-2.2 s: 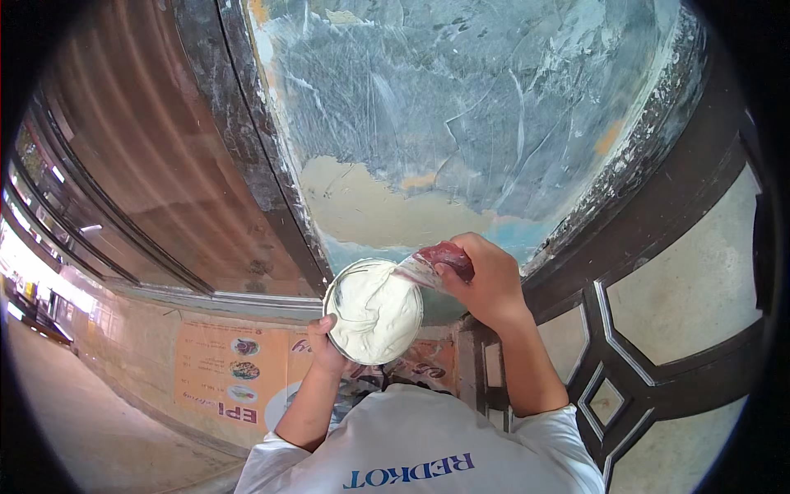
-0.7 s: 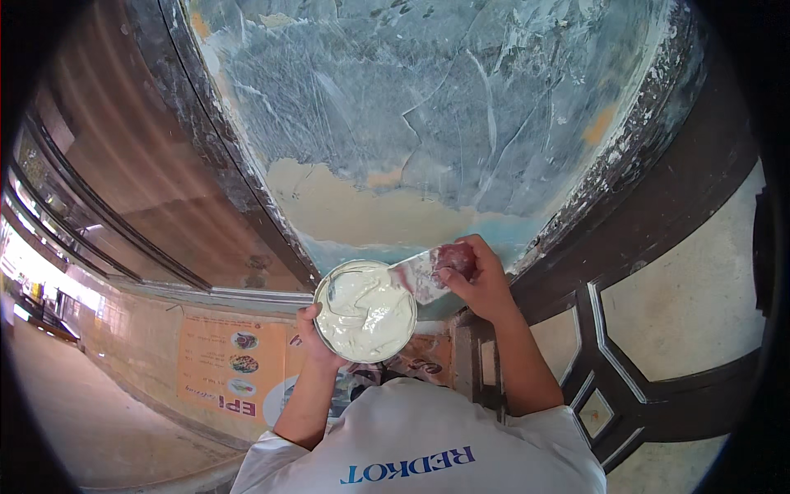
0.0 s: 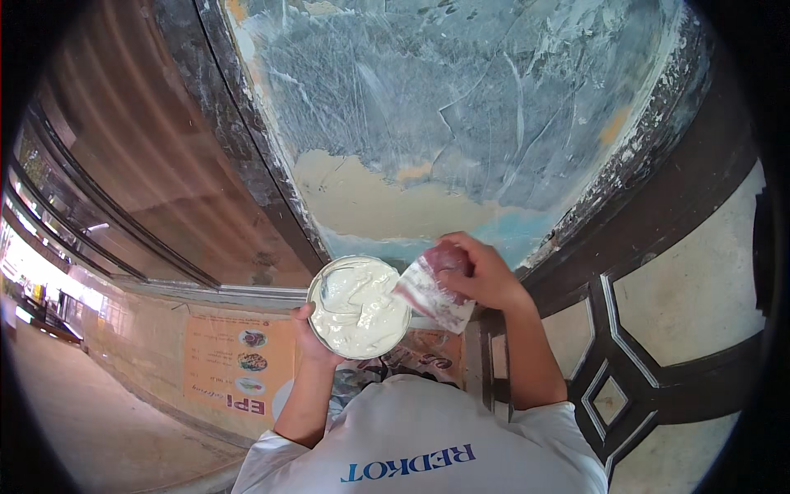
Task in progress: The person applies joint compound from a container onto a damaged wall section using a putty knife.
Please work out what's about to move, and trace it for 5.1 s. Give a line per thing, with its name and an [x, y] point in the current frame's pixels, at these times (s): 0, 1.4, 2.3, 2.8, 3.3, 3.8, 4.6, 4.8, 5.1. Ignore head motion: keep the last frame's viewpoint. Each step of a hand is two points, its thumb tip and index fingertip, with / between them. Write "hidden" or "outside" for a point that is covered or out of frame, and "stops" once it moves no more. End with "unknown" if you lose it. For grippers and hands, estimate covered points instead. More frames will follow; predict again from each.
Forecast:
round tub of white joint compound: [359, 308] [352, 310] [359, 324] [378, 324] [396, 325] [382, 317] [316, 300] [313, 295] [310, 291]
red putty knife: [436, 284] [437, 247] [485, 261] [484, 266] [482, 243] [480, 222] [437, 203] [438, 195] [431, 208]
left hand: [303, 304]/[342, 277] [311, 301]/[341, 276] [322, 318]/[352, 290] [333, 324]/[367, 294] [355, 328]/[384, 297] [339, 322]/[367, 289] [279, 295]/[308, 271] [276, 291]/[306, 266] [273, 283]/[307, 261]
right hand: [443, 275]/[442, 245] [455, 237]/[456, 226] [501, 261]/[502, 251] [498, 263]/[496, 256] [488, 243]/[486, 238] [489, 223]/[488, 217] [447, 206]/[453, 200] [447, 195]/[454, 192] [440, 209]/[448, 206]

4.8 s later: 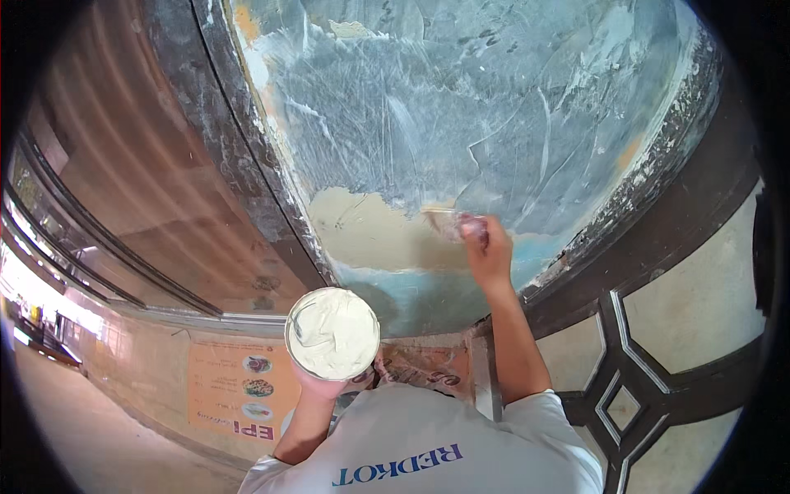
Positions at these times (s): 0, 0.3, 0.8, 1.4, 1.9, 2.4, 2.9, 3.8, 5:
round tub of white joint compound: [332, 335] [329, 330] [334, 328] [349, 334] [363, 339] [374, 345] [380, 345] [381, 348] [375, 344]
red putty knife: [456, 226] [448, 239] [456, 238] [499, 223] [487, 234] [464, 246] [480, 241] [516, 225] [511, 236]
left hand: [294, 333]/[323, 305] [289, 324]/[323, 299] [291, 323]/[326, 296] [320, 333]/[337, 305] [317, 336]/[352, 306] [330, 343]/[361, 312] [339, 345]/[366, 315] [338, 345]/[369, 315] [333, 347]/[361, 314]
right hand: [466, 227]/[471, 222] [458, 240]/[465, 236] [470, 239]/[473, 233] [511, 222]/[505, 221] [495, 234]/[494, 231] [483, 243]/[486, 240] [484, 244]/[488, 242] [532, 228]/[522, 231] [522, 239]/[516, 237]

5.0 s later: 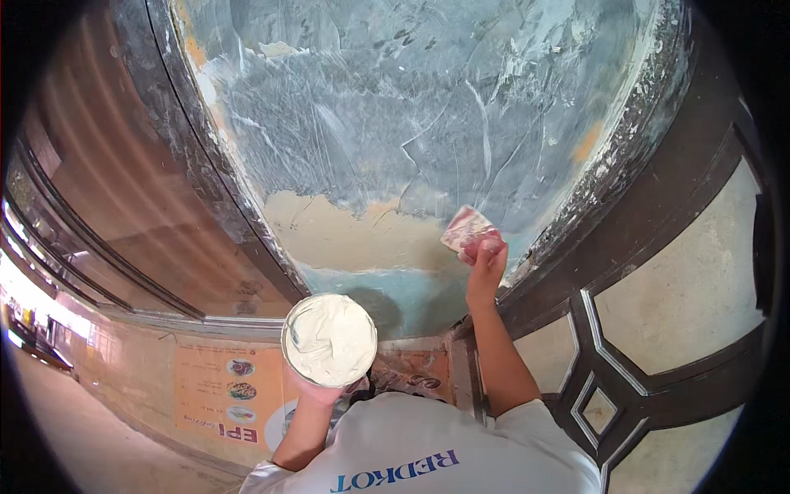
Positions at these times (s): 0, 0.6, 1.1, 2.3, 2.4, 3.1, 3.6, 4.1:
round tub of white joint compound: [330, 340] [335, 342] [321, 346] [296, 345] [294, 345] [292, 342] [295, 345] hidden
red putty knife: [472, 235] [420, 256] [429, 222] [427, 238] [411, 244] [409, 245] [457, 233] [405, 252]
left hand: [288, 341]/[318, 311] [295, 342]/[322, 314] [276, 347]/[307, 317] [256, 341]/[287, 316] [255, 340]/[288, 315] [253, 335]/[284, 312] [249, 341]/[287, 313] unknown
right hand: [482, 238]/[477, 236] [433, 257]/[438, 253] [434, 228]/[437, 228] [454, 235]/[448, 234] [424, 242]/[426, 240] [422, 247]/[422, 240] [474, 238]/[469, 232] [419, 250]/[421, 248]

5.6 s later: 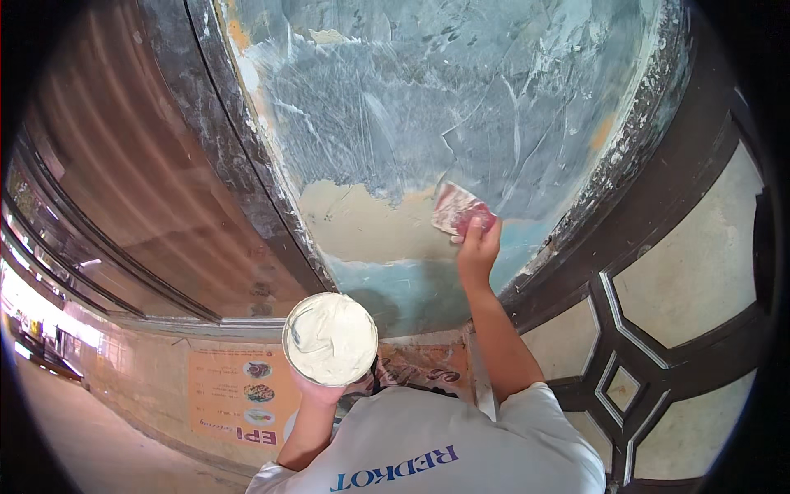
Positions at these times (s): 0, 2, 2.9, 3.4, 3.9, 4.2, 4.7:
round tub of white joint compound: [330, 340] [337, 336] [344, 336] [335, 335] [328, 333] [321, 330] [305, 321]
red putty knife: [462, 211] [441, 246] [457, 234] [482, 222] [448, 233] [467, 224] [400, 235]
right hand: [477, 216]/[469, 216] [466, 243]/[463, 238] [475, 230]/[473, 231] [493, 229]/[488, 226] [469, 231]/[464, 229] [475, 227]/[471, 228] [425, 231]/[432, 228]

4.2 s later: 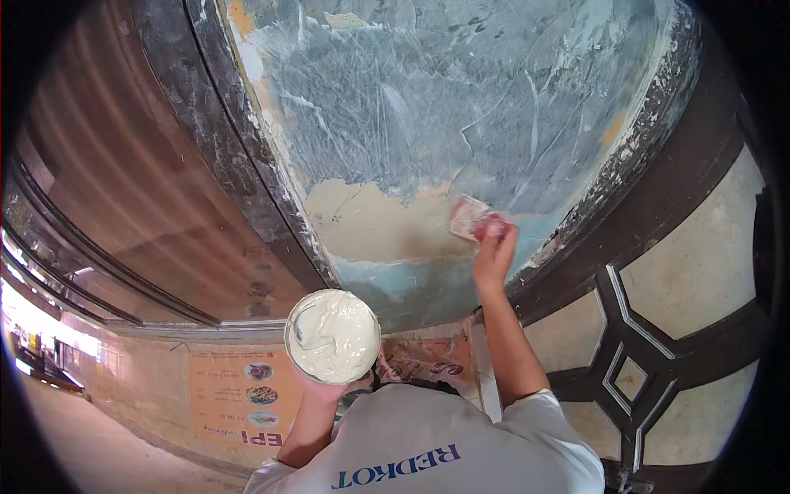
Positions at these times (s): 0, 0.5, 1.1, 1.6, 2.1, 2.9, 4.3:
round tub of white joint compound: [333, 337] [317, 330] [300, 331] [304, 326] [325, 316] [362, 326] [353, 330]
red putty knife: [478, 221] [410, 234] [452, 200] [415, 213] [369, 271] [389, 259] [426, 274]
left hand: [302, 338]/[322, 307] [324, 355]/[304, 304] [270, 331]/[289, 299] [268, 326]/[290, 297] [279, 317]/[303, 287] [310, 323]/[346, 290] [313, 338]/[338, 298]
right hand: [487, 224]/[481, 225] [436, 229]/[442, 225] [466, 205]/[465, 203] [444, 202]/[445, 192] [371, 248]/[366, 231] [382, 238]/[372, 220] [444, 280]/[447, 268]

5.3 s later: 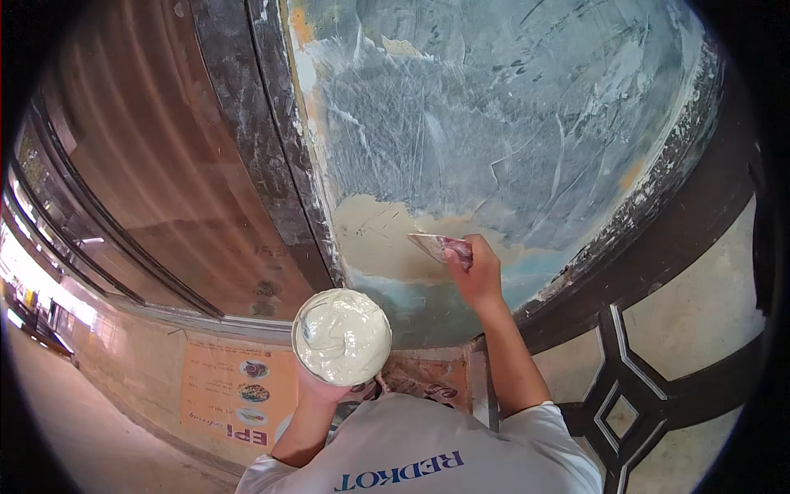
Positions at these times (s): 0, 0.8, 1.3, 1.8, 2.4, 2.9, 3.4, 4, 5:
round tub of white joint compound: [342, 337] [339, 339] [344, 334] [346, 332] [341, 338] [337, 340] [337, 342] [330, 345] [326, 340]
red putty knife: [442, 248] [465, 238] [452, 251] [453, 245] [452, 253] [452, 249] [452, 250] [453, 247] [462, 237]
right hand: [454, 249]/[465, 241] [464, 243]/[476, 238] [457, 251]/[468, 248] [456, 241]/[469, 244] [457, 249]/[467, 251] [458, 245]/[469, 242] [458, 250]/[471, 247] [459, 246]/[471, 241] [472, 234]/[480, 233]

